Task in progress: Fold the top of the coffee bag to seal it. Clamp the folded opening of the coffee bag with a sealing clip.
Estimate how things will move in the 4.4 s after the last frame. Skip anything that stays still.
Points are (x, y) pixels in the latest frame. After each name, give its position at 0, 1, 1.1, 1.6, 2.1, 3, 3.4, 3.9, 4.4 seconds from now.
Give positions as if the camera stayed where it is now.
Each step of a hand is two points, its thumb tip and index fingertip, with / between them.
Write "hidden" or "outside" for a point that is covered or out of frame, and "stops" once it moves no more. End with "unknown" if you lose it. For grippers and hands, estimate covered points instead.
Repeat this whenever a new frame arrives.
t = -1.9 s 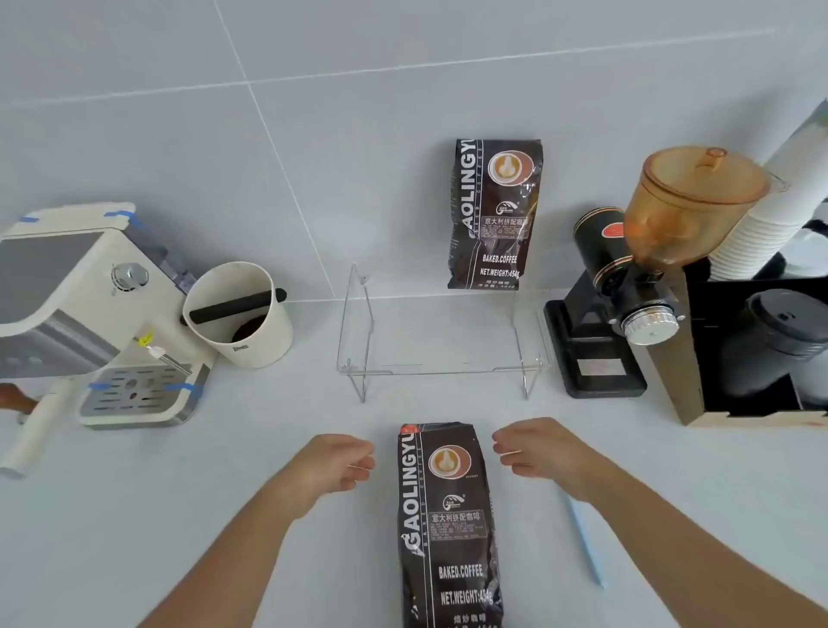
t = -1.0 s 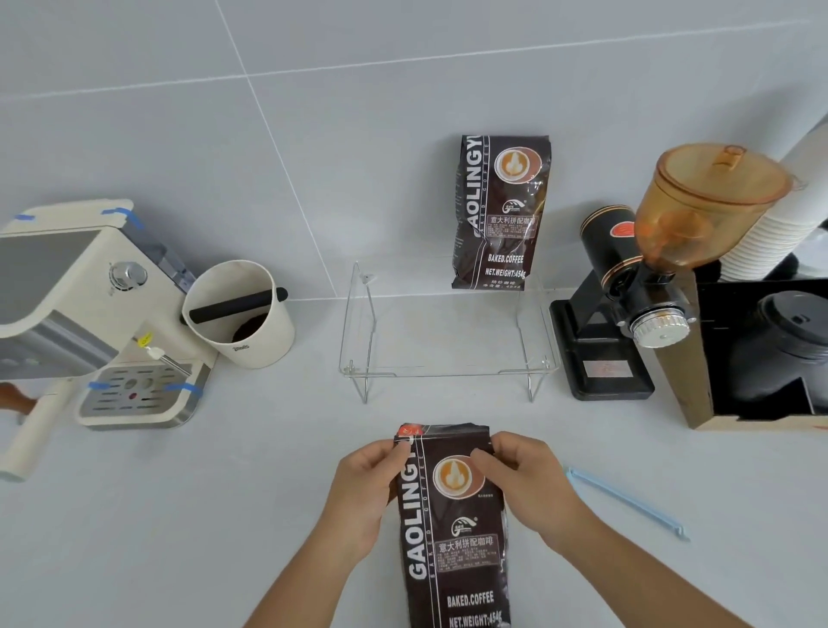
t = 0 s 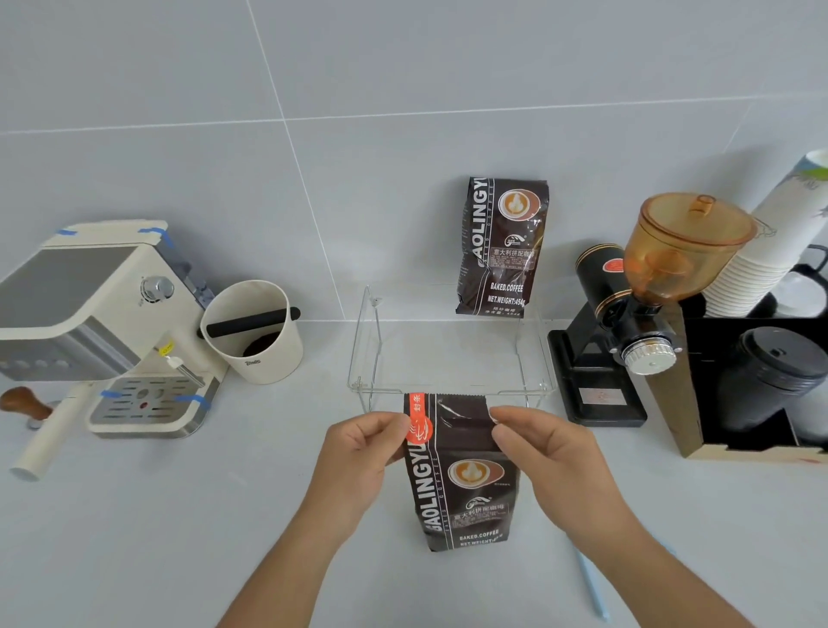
light blue sealing clip: (589, 576) (589, 576) (589, 576) (589, 576) (589, 576) (589, 576) (589, 576) (617, 506) (636, 404)
left hand: (408, 419)/(422, 426) (422, 440)/(435, 409) (425, 439)/(434, 404) (423, 434)/(427, 436) (432, 461)/(440, 431) (430, 464)/(442, 460) (430, 462)/(435, 454) (421, 457)/(432, 443) (417, 450)/(431, 443)
right hand: (497, 433)/(489, 415) (479, 437)/(469, 418) (479, 438)/(469, 427) (479, 426)/(475, 436) (473, 430)/(471, 431) (528, 459)/(515, 447) (631, 491)/(622, 482) (633, 523)/(625, 530) (602, 461)/(594, 453)

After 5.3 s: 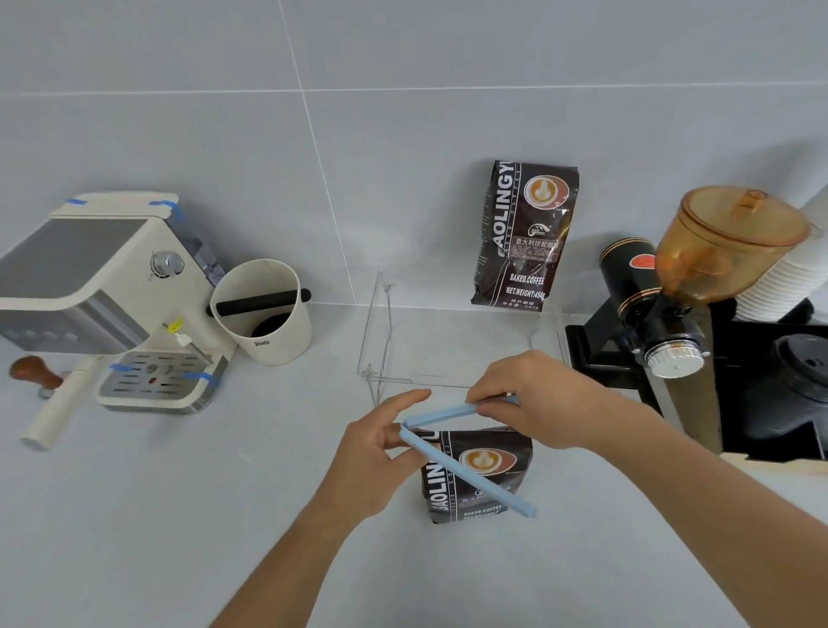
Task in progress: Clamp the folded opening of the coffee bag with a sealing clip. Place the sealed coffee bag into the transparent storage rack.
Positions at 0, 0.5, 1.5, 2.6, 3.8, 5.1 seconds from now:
dark brown coffee bag: (474, 475) (472, 475) (473, 472) (470, 474) (462, 461) (424, 219)
light blue sealing clip: (453, 453) (461, 457) (476, 433) (484, 433) (464, 416) (424, 101)
left hand: (424, 448)/(432, 393) (426, 445)/(437, 410) (439, 441)/(442, 406) (454, 433)/(455, 408) (431, 488)/(420, 438) (380, 231)/(386, 201)
right hand: (474, 401)/(460, 398) (477, 413)/(464, 417) (522, 442)/(508, 389) (516, 441)/(507, 417) (502, 468)/(491, 440) (469, 229)/(463, 198)

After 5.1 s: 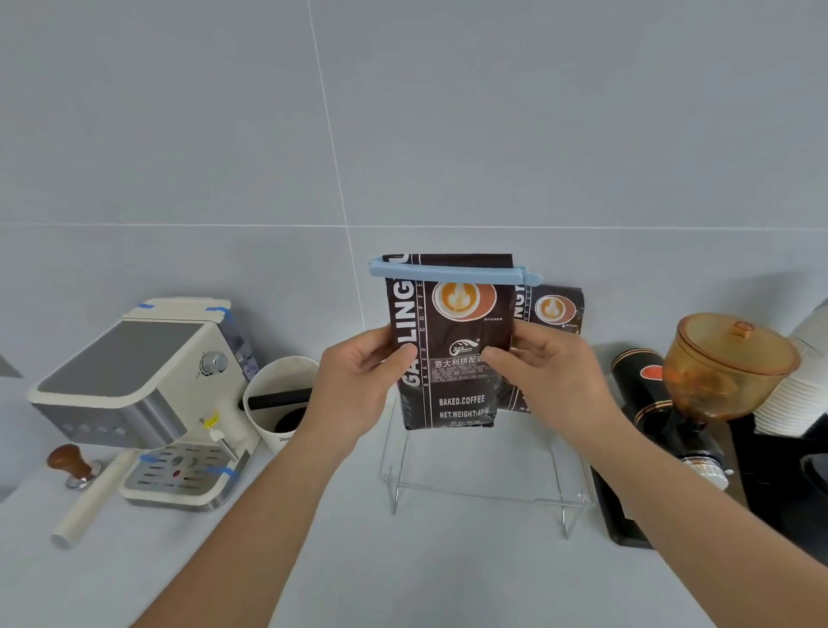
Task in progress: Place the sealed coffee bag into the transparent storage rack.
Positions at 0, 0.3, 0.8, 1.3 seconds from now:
dark brown coffee bag: (449, 342) (442, 322) (443, 349) (444, 341)
light blue sealing clip: (454, 273) (443, 268) (444, 307) (445, 286)
left hand: (410, 351)/(416, 325) (409, 327)/(416, 310) (415, 354)/(422, 338) (420, 349)/(425, 332)
right hand: (488, 352)/(482, 327) (473, 330)/(466, 307) (467, 358)/(463, 335) (467, 347)/(461, 330)

